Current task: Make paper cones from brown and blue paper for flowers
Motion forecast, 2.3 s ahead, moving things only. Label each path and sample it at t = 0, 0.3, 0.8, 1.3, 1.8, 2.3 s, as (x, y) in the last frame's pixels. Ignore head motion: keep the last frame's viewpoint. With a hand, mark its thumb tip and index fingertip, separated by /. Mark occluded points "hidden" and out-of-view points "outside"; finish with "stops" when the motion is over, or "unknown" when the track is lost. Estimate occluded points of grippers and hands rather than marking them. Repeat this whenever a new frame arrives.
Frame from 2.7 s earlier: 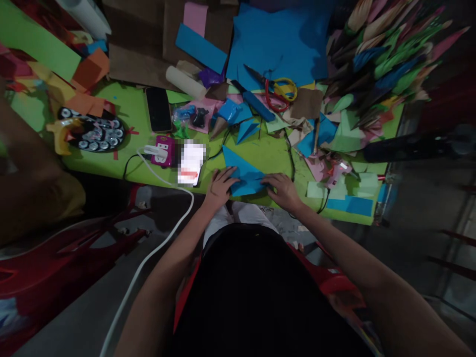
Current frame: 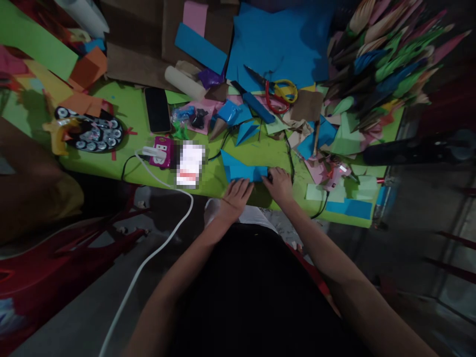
left hand: (243, 195)/(251, 184) (251, 202)/(253, 184) (251, 203)/(252, 184) (238, 204)/(238, 187) (242, 189)/(244, 170) (244, 191)/(244, 172)
right hand: (263, 175)/(266, 178) (263, 175)/(266, 178) (257, 194)/(252, 183) (263, 194)/(257, 182) (259, 189)/(255, 175) (254, 185)/(245, 173)

